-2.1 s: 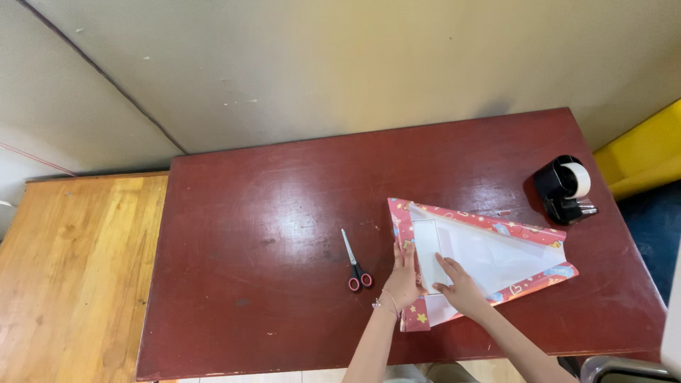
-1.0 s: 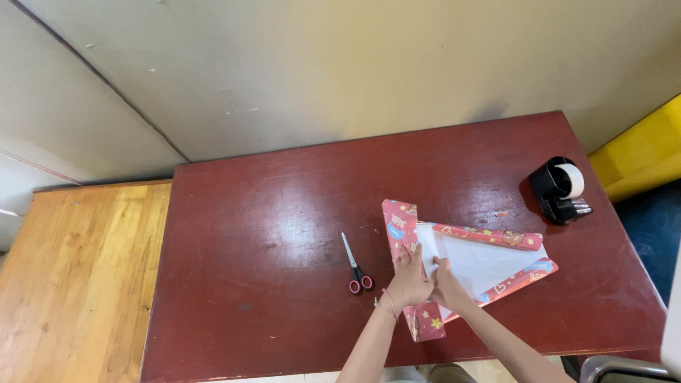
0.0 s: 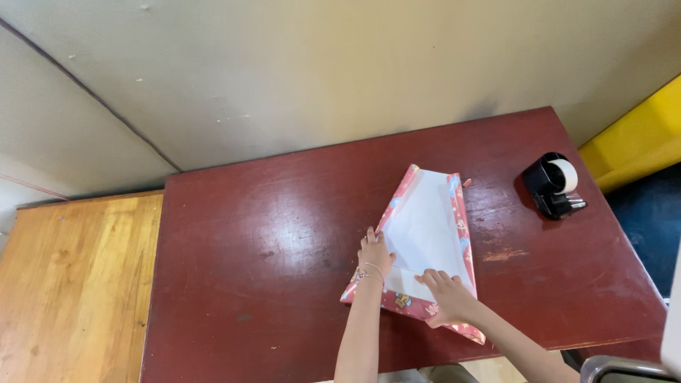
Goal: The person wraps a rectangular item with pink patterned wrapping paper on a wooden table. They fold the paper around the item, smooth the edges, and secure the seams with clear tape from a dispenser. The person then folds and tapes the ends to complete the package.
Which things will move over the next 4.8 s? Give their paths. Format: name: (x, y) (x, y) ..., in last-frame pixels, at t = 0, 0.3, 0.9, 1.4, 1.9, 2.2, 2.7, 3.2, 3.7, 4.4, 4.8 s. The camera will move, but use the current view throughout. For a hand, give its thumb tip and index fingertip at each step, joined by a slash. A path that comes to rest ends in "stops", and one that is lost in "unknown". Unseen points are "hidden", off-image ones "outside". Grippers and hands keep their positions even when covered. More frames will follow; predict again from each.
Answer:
white rectangular box: (415, 285) (412, 285) (409, 282) (413, 273) (415, 267) (418, 264) hidden hidden hidden hidden hidden
left hand: (394, 255)/(379, 233) (369, 245)/(374, 225) (371, 249)/(379, 242) (370, 233)/(367, 238) (367, 227)/(362, 238) (367, 226)/(362, 237) (367, 226)/(363, 239) (401, 234)/(380, 221) (423, 276)/(435, 260) (436, 290)/(435, 263) (432, 288)/(437, 269)
right hand: (435, 323)/(419, 278) (436, 324)/(418, 279) (438, 321)/(419, 278) (440, 308)/(421, 270) (439, 298)/(419, 264) (441, 288)/(426, 265) (444, 272)/(436, 262) (443, 268)/(440, 256) (462, 249)/(464, 245) (448, 301)/(432, 252) (489, 257)/(498, 235)

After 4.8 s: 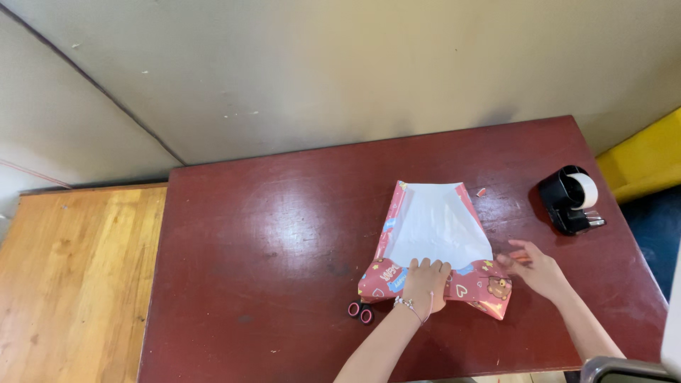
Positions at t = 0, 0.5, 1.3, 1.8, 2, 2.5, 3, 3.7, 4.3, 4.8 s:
left hand: (436, 292)/(443, 273) (434, 289)/(441, 270) (436, 289)/(444, 271) (437, 288)/(444, 272) (438, 288)/(444, 270) (438, 290)/(446, 270) (451, 306)/(452, 280) (450, 303)/(454, 280) (451, 301)/(454, 279) (458, 309)/(449, 273)
right hand: (497, 263)/(507, 241) (499, 271)/(491, 267) (488, 271)/(488, 255) (497, 257)/(500, 255) (465, 308)/(466, 277) (508, 295)/(519, 283) (511, 303)/(508, 292) (523, 301)/(524, 278) (501, 304)/(501, 294) (460, 322)/(457, 266)

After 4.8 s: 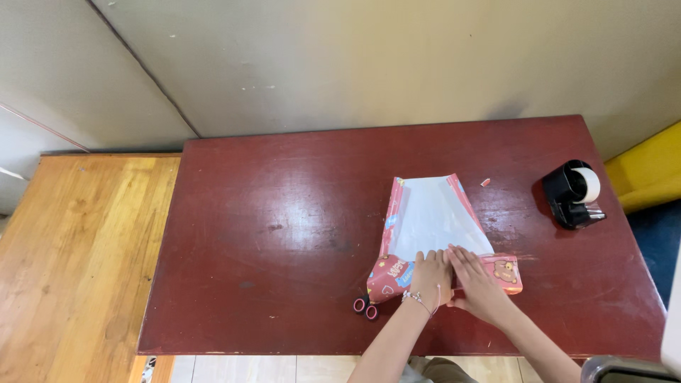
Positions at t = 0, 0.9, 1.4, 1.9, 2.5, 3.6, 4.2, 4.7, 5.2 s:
pink patterned wrapping paper: (435, 243) (434, 246) (436, 246) (434, 246) (437, 245) (429, 241) (422, 236) (421, 243) (426, 247)
left hand: (449, 291)/(444, 256) (397, 268)/(394, 266) (378, 257)/(379, 253) (361, 264)/(353, 256) (396, 292)/(395, 291) (388, 244)/(385, 248) (368, 224)/(372, 227) (365, 218)/(368, 225) (358, 228)/(341, 217)
right hand: (450, 302)/(451, 248) (435, 302)/(437, 251) (421, 299)/(422, 255) (419, 297)/(421, 255) (421, 296)/(421, 254) (445, 290)/(430, 252) (434, 259)/(421, 234) (428, 259)/(425, 241) (423, 256)/(428, 241)

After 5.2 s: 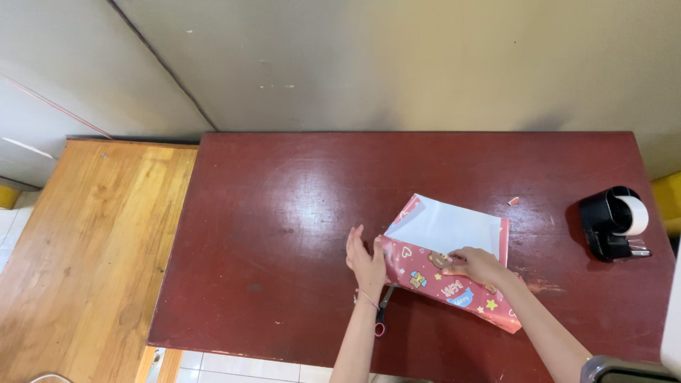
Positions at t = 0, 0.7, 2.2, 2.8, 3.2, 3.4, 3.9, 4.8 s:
pink patterned wrapping paper: (449, 266) (443, 280) (450, 282) (455, 272) (454, 264) (456, 264) (458, 266) (471, 257)
left hand: (378, 240)/(361, 227) (450, 300)/(453, 276) (457, 295)/(456, 269) (487, 268)/(466, 264) (459, 240)/(449, 241) (444, 227)/(433, 232) (430, 199)/(415, 196) (466, 268)/(428, 242)
right hand: (444, 275)/(451, 257) (447, 283)/(445, 272) (451, 332)/(465, 267) (482, 292)/(477, 276) (479, 285)/(469, 268) (478, 288)/(468, 266) (485, 287)/(475, 273) (507, 258)/(495, 254)

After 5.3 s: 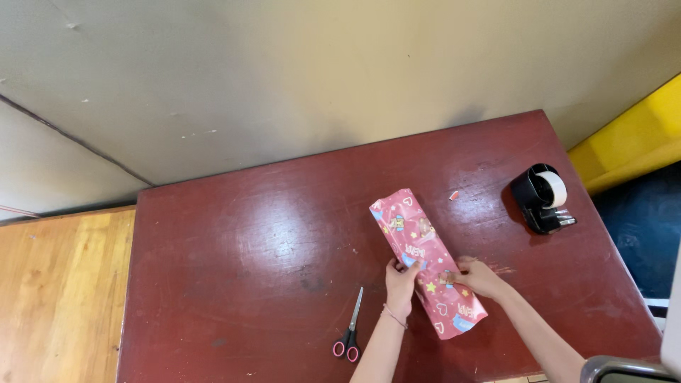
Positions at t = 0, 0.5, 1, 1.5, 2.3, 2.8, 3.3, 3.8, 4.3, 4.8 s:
pink patterned wrapping paper: (427, 263) (402, 278) (410, 274) (415, 270) (427, 252) (421, 263) (420, 262) (420, 263) (422, 265) (425, 266)
left hand: (421, 261)/(401, 258) (368, 271)/(393, 264) (400, 277)/(391, 257) (409, 271)/(381, 261) (404, 263)/(398, 254) (413, 274)/(393, 266) (390, 277)/(400, 260) (390, 281)/(400, 263) (378, 278)/(390, 248) (334, 262)/(337, 236)
right hand: (444, 279)/(449, 273) (415, 308)/(434, 287) (432, 278)/(433, 276) (434, 277)/(432, 277) (435, 282)/(435, 265) (429, 293)/(425, 278) (428, 291)/(427, 275) (427, 297)/(422, 268) (432, 296)/(418, 271) (438, 294)/(423, 273)

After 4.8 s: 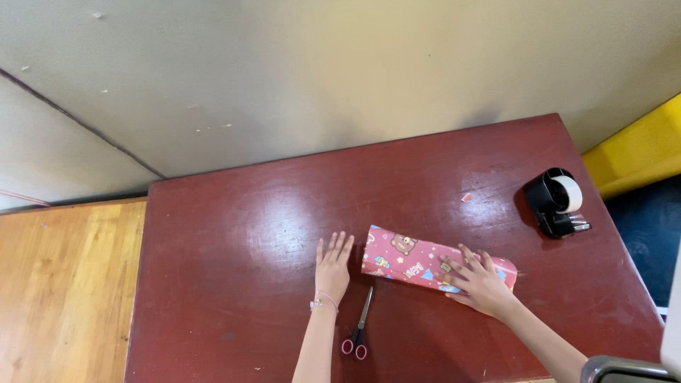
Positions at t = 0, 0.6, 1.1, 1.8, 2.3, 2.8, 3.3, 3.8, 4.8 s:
pink patterned wrapping paper: (436, 266) (435, 265) (434, 267) (434, 266) (447, 266) (445, 267) (443, 269) (448, 267) (540, 277)
left hand: (344, 258)/(349, 232) (379, 272)/(357, 250) (423, 285)/(430, 260) (424, 284)/(430, 260) (437, 290)/(438, 266) (441, 290)/(441, 266) (440, 292)/(439, 268) (446, 290)/(444, 267) (540, 300)/(541, 276)
right hand: (448, 295)/(434, 273) (449, 299)/(438, 276) (462, 284)/(460, 249) (453, 299)/(443, 268) (446, 288)/(442, 261) (504, 250)/(521, 237) (477, 264)/(483, 253) (555, 237)/(562, 233) (563, 225)/(558, 225)

